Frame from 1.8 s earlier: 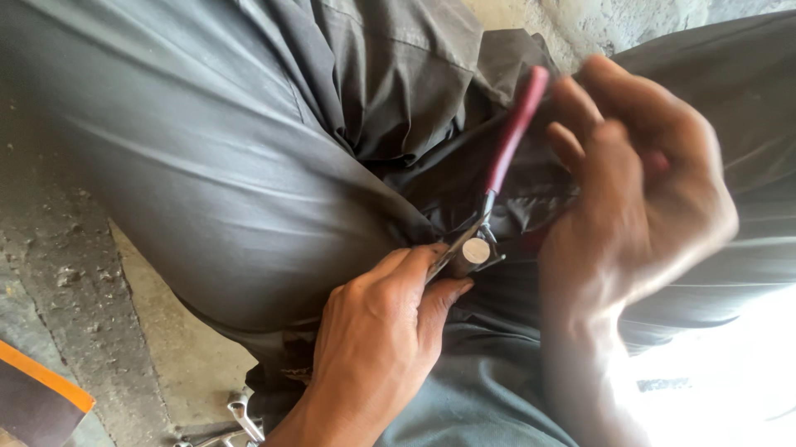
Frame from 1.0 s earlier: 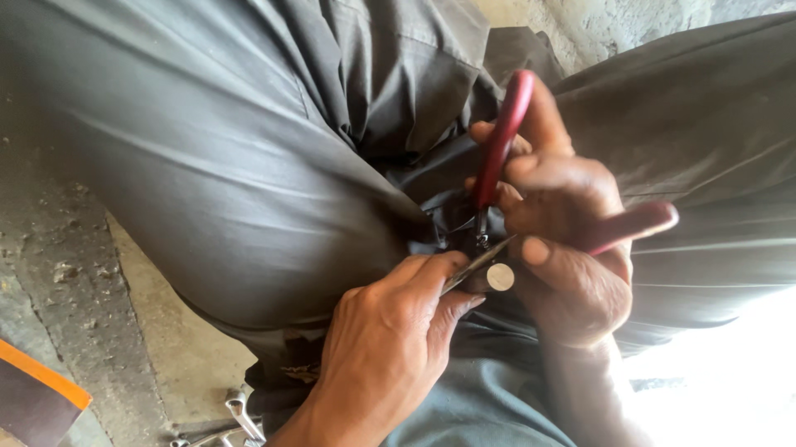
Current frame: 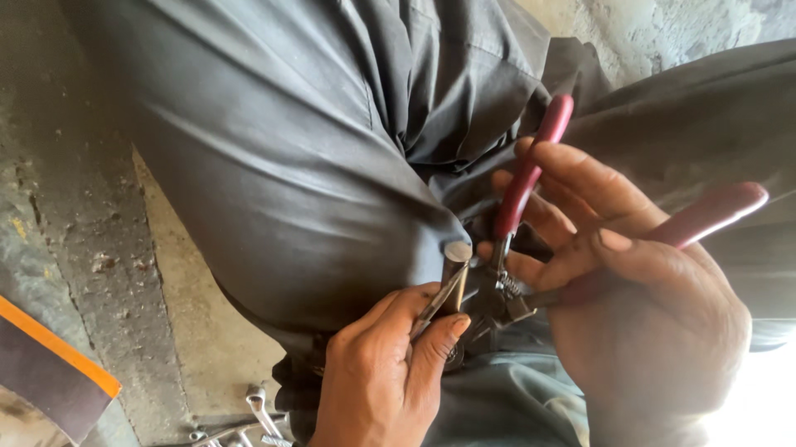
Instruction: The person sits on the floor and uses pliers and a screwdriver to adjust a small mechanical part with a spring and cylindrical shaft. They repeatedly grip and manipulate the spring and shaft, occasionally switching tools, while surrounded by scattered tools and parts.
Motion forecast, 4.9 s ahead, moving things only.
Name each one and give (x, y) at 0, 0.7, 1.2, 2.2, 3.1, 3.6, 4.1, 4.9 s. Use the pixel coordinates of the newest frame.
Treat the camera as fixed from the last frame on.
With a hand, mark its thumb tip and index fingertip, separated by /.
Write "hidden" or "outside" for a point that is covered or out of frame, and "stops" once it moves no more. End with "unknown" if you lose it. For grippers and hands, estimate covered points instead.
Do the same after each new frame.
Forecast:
red-handled circlip pliers: (502, 242) (515, 243) (507, 237) (518, 248) (524, 258) (510, 248) (509, 254) (550, 171)
green-handled flat screwdriver: (427, 314) (457, 330) (464, 347) (470, 345) (468, 347) (466, 344) (463, 346) (507, 275)
steel shaft with gear: (454, 281) (483, 304) (501, 317) (510, 317) (510, 323) (510, 322) (507, 327) (557, 230)
left hand: (463, 314)/(447, 295) (491, 329)/(464, 303) (499, 342)/(476, 307) (500, 341)/(480, 308) (507, 344)/(481, 314) (507, 341)/(483, 313) (505, 345)/(482, 316) (523, 288)/(504, 259)
right hand: (616, 237)/(548, 159) (600, 233)/(547, 169) (585, 214)/(537, 159) (562, 260)/(565, 136) (570, 246)/(603, 140) (596, 235)/(596, 151) (624, 288)/(595, 186) (794, 95)/(701, 86)

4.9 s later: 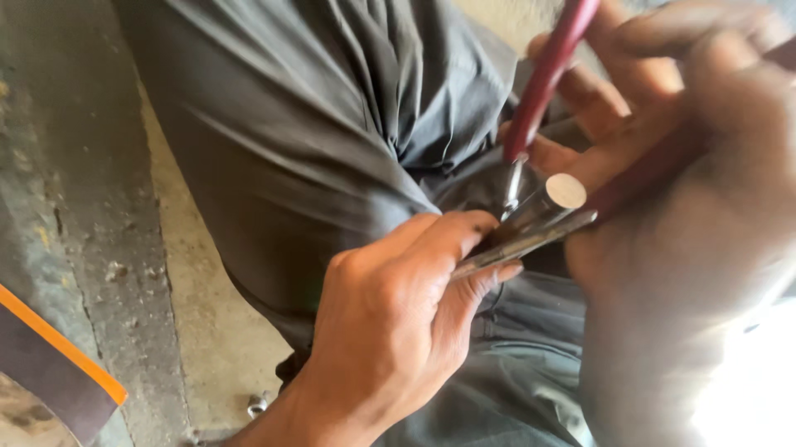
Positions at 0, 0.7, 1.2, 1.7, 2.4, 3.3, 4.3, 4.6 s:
red-handled circlip pliers: (515, 159) (516, 167) (524, 175) (527, 184) (489, 213) (489, 217) (485, 222) (484, 224)
green-handled flat screwdriver: (485, 261) (484, 282) (484, 291) (483, 297) (465, 299) (395, 384) (389, 357) (398, 352)
steel shaft with gear: (530, 216) (513, 252) (514, 263) (507, 269) (487, 274) (465, 284) (462, 281) (456, 290)
left hand: (500, 272)/(482, 246) (497, 283)/(481, 250) (488, 284)/(481, 246) (490, 293)/(480, 254) (461, 304)/(456, 266) (371, 386)/(384, 329) (359, 385)/(361, 353) (379, 357)/(356, 362)
right hand: (721, 78)/(640, 74) (675, 93)/(612, 90) (721, 161)/(625, 188) (692, 241)/(635, 229) (554, 239)/(555, 158) (545, 239)/(552, 199) (535, 236)/(549, 204) (536, 241)/(551, 204)

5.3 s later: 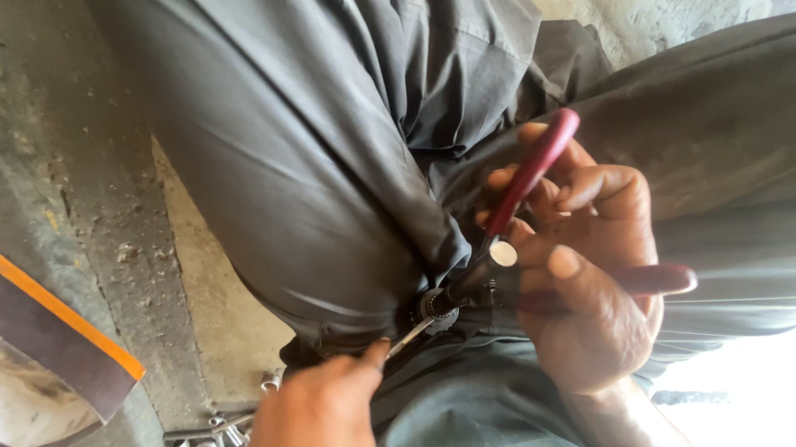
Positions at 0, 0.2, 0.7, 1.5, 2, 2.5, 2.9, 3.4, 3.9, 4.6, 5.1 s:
red-handled circlip pliers: (494, 231) (495, 220) (494, 255) (489, 232) (559, 223) (538, 229) stops
green-handled flat screwdriver: (396, 349) (392, 350) (391, 367) (424, 298) (385, 302) (396, 284) (621, 325) (606, 314) (574, 281) (552, 262) (522, 266)
steel shaft with gear: (469, 281) (458, 272) (454, 330) (458, 282) (422, 287) (421, 273) (523, 265) (562, 69) (559, 50) (542, 52) (518, 57)
left hand: (368, 399)/(376, 353) (365, 376)/(382, 336) (357, 401)/(368, 355) (470, 302)/(457, 269) (441, 295)/(433, 283) (440, 276)/(446, 253) (531, 268)/(530, 267) (563, 53)/(579, 126) (557, 15)/(563, 120) (526, 14)/(544, 110) (503, 25)/(530, 104)
right hand: (558, 260)/(571, 213) (557, 264)/(572, 218) (558, 284)/(570, 228) (571, 296)/(554, 190) (568, 242)/(560, 165) (425, 348)/(467, 279) (639, 379)/(643, 322) (678, 377)/(652, 315) (696, 369)/(630, 299) (659, 360)/(584, 279) (586, 356)/(550, 278)

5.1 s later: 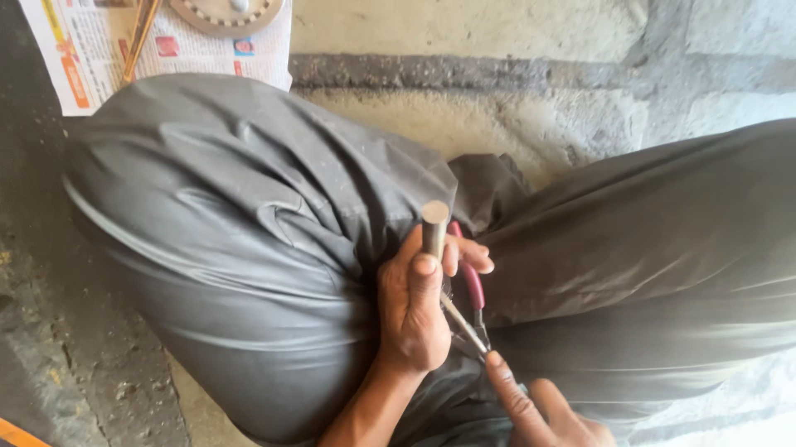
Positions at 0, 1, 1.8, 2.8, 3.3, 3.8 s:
green-handled flat screwdriver: (480, 344) (510, 343) (486, 335) (491, 315) (511, 330) (533, 324)
steel shaft with gear: (433, 248) (434, 277) (412, 256) (435, 240) (426, 237) (448, 231)
left hand: (415, 251)/(451, 263) (416, 286)/(479, 268) (394, 268)/(435, 277) (427, 307)/(421, 250) (436, 285)/(409, 260) (461, 290)/(421, 263)
right hand: (540, 411)/(500, 356) (616, 428)/(551, 367) (562, 406)/(513, 353) (566, 389)/(519, 336) (583, 396)/(544, 349) (543, 371)/(556, 319)

